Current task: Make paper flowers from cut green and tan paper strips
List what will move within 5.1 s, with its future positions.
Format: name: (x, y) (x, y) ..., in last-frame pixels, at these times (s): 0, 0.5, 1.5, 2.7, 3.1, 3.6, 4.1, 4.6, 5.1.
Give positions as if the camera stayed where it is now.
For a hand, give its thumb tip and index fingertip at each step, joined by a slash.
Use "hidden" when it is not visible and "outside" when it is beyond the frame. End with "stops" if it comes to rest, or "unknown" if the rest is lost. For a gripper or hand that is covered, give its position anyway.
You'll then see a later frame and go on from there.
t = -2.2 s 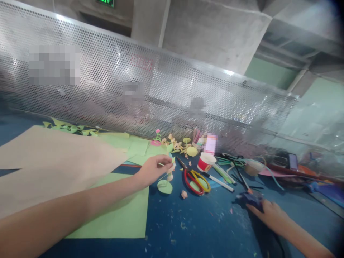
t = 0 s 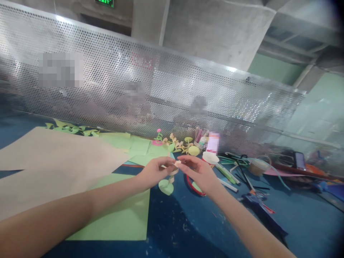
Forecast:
paper flower stem with round green base: (168, 178) (170, 174) (168, 172) stops
small tan paper blossom: (178, 163) (174, 156) (176, 160) (175, 157) (174, 157) (172, 155) (173, 155) (171, 154) (169, 155)
left hand: (177, 166)/(179, 168) (174, 161)/(175, 160) (161, 159)/(164, 163) (160, 163)/(163, 168) (160, 162)/(163, 168) (160, 163)/(163, 168) (160, 162)/(163, 168) (167, 160)/(168, 159) (169, 159)/(168, 162)
right hand: (180, 165)/(178, 160) (186, 160)/(180, 162) (177, 182)/(174, 182) (172, 184)/(165, 180) stops

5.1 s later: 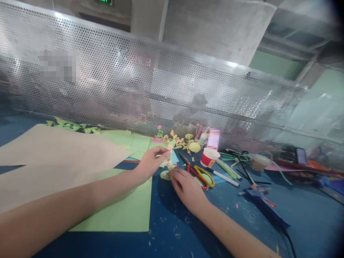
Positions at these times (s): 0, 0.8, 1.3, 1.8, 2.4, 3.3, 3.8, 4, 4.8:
paper flower stem with round green base: (168, 166) (168, 165) (169, 166) (170, 168) (173, 173) (168, 176) stops
small tan paper blossom: (170, 148) (170, 148) (172, 148) (172, 148) (179, 155) (183, 154) (180, 157) (179, 159) (178, 160)
left hand: (170, 152)/(169, 155) (168, 153)/(168, 155) (169, 151)/(171, 152) (172, 153)/(173, 155) (179, 163)/(179, 162) (180, 163)/(180, 162) (178, 162)/(177, 156) (178, 164)/(178, 159) (177, 166)/(180, 160)
right hand: (173, 178)/(166, 175) (173, 178)/(165, 176) (173, 178)/(166, 176) (177, 175)/(173, 175) (184, 160)/(180, 149) (188, 155)/(182, 150) (182, 161)/(182, 154) (181, 162)/(181, 157) (181, 162)/(180, 159)

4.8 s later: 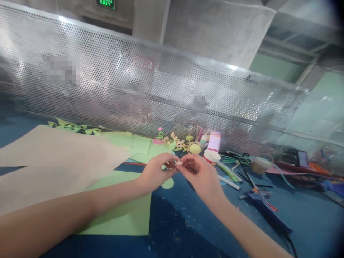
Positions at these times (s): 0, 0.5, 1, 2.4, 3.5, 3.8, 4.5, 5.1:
paper flower stem with round green base: (169, 176) (171, 176) (171, 177) (172, 177) (174, 172) (174, 171) (167, 172) (168, 174)
blue hot glue gun: (263, 205) (263, 205) (263, 205) (263, 205) (268, 203) (288, 177) (203, 166) (203, 169)
left hand: (177, 169)/(181, 163) (177, 164)/(180, 157) (178, 168)/(178, 160) (176, 167)/(177, 158) (175, 164)/(176, 154) (174, 165)/(175, 155) (170, 161)/(171, 152) (171, 162)/(173, 155)
right hand: (181, 165)/(181, 162) (182, 164)/(181, 155) (183, 162)/(181, 160) (184, 165)/(182, 161) (266, 209)/(275, 218) (274, 184)/(284, 193) (196, 178)/(192, 181) (194, 181)/(192, 185)

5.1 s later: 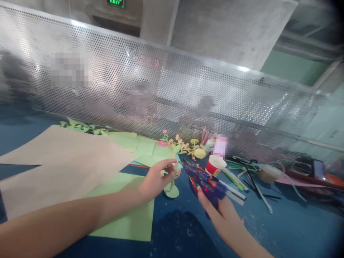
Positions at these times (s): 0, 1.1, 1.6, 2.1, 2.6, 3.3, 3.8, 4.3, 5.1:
paper flower stem with round green base: (172, 183) (172, 182) (173, 174) (168, 156) (160, 154) (169, 165) (171, 161) (169, 161) (165, 166)
small tan paper blossom: hidden hidden hidden hidden hidden (179, 147) (174, 143) (171, 143) (176, 152)
blue hot glue gun: (209, 186) (206, 187) (260, 189) (255, 196) (260, 210) stops
left hand: (175, 171)/(177, 163) (176, 171)/(178, 163) (174, 163)/(174, 155) (169, 147)/(169, 139) (163, 142)/(163, 135) (175, 155)/(177, 147) (172, 151)/(172, 142) (168, 151)/(168, 146) (169, 153)/(167, 149)
right hand: (198, 193)/(196, 196) (197, 195)/(194, 192) (243, 191)/(241, 195) (234, 195)/(236, 193) (166, 173)/(163, 174) (179, 151)/(182, 147) (182, 149)/(183, 146) (169, 163)/(167, 163) (166, 164)/(168, 168)

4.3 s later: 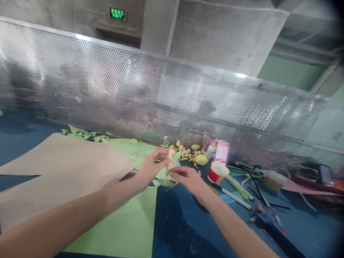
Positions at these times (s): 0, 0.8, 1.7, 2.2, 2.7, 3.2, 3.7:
paper flower stem with round green base: (170, 171) (166, 176) (182, 155) (178, 157) stops
small tan paper blossom: (172, 152) (178, 161) hidden hidden hidden hidden hidden
light green paper sheet: (124, 220) (124, 220) (124, 220) (124, 220) (127, 213) (127, 209) (144, 188)
large tan paper sheet: (60, 189) (60, 189) (60, 189) (60, 189) (58, 200) (73, 189) (87, 178)
left hand: (169, 160)/(169, 155) (170, 163)/(168, 158) (159, 161)/(163, 162) (137, 194)/(140, 190) (121, 177)/(125, 156) unknown
right hand: (171, 173)/(168, 173) (167, 174)/(169, 178) (188, 157)/(186, 153) (148, 206)/(145, 189) (154, 203)/(148, 183) (161, 199)/(147, 191) (170, 183)/(161, 178)

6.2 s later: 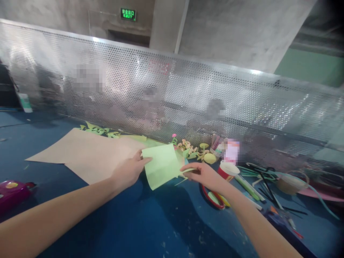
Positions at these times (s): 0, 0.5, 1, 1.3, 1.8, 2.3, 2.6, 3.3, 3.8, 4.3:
light green paper sheet: (162, 166) (174, 173) (174, 173) (172, 172) (171, 173) (168, 174) (168, 174) (168, 173) (170, 174) (171, 175)

